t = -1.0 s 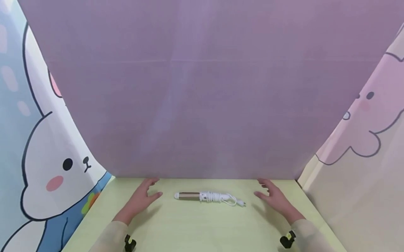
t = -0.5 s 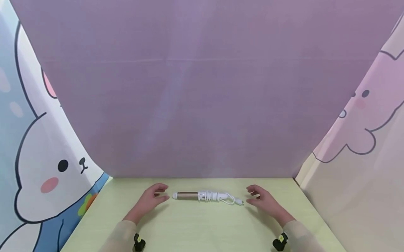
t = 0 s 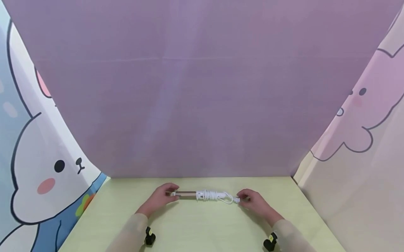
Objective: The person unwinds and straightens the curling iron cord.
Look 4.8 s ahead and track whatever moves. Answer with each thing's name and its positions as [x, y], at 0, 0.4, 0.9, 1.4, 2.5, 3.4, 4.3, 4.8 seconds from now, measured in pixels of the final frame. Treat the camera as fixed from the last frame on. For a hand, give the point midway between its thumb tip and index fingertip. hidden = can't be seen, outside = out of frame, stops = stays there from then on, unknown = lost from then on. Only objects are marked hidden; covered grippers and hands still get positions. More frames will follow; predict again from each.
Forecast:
white and rose-gold curling iron with cord: [202, 195] [202, 195] [201, 195] [202, 191] [201, 187] stops
left hand: [177, 193] [183, 195] [184, 196] [183, 193] [181, 188] stops
right hand: [237, 200] [236, 202] [236, 202] [236, 197] [232, 191] [229, 185] [228, 188] [228, 189]

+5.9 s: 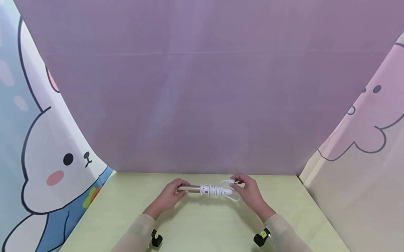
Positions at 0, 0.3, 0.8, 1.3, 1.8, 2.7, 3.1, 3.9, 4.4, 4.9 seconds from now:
white and rose-gold curling iron with cord: [205, 190] [205, 189] [204, 184] [202, 180] [202, 182] [203, 185] [202, 182] stops
left hand: [188, 189] [188, 188] [186, 186] [183, 183] [183, 185] [185, 186] [184, 184] stops
right hand: [229, 183] [232, 180] [235, 186] [229, 196] [229, 191] [241, 180] [241, 187] [242, 197] [241, 195] [232, 191]

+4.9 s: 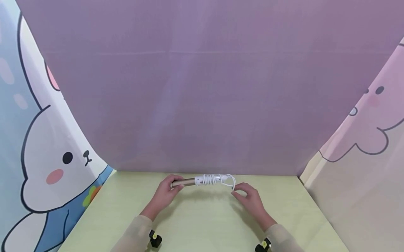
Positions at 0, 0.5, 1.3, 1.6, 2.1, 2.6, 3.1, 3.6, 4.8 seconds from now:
right hand: [232, 192] [232, 190] [236, 182] [232, 187] [231, 186] [236, 178] [236, 185] [228, 197] [239, 176]

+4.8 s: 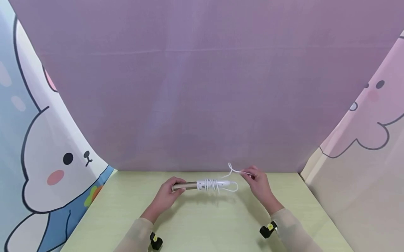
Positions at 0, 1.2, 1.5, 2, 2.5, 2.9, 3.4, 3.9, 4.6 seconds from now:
right hand: [239, 174] [240, 196] [237, 194] [225, 195] [213, 196] [211, 198] [218, 190] [227, 178] [237, 176]

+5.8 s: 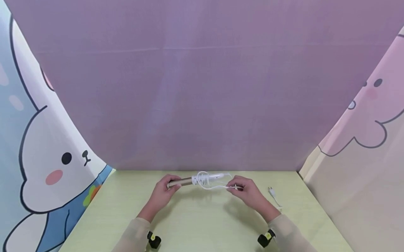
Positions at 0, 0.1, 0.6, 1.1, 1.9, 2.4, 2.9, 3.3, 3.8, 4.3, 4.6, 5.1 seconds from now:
right hand: [226, 189] [227, 185] [233, 173] [234, 180] [229, 203] [227, 205] [222, 194] [215, 191] [214, 192] [215, 185] [217, 180] [228, 172]

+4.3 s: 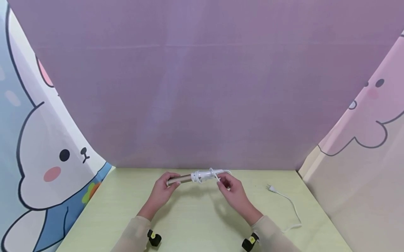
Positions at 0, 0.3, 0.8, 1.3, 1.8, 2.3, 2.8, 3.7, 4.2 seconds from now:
right hand: [216, 181] [218, 176] [229, 168] [230, 180] [220, 191] [217, 191] [227, 171] [235, 178] [227, 192]

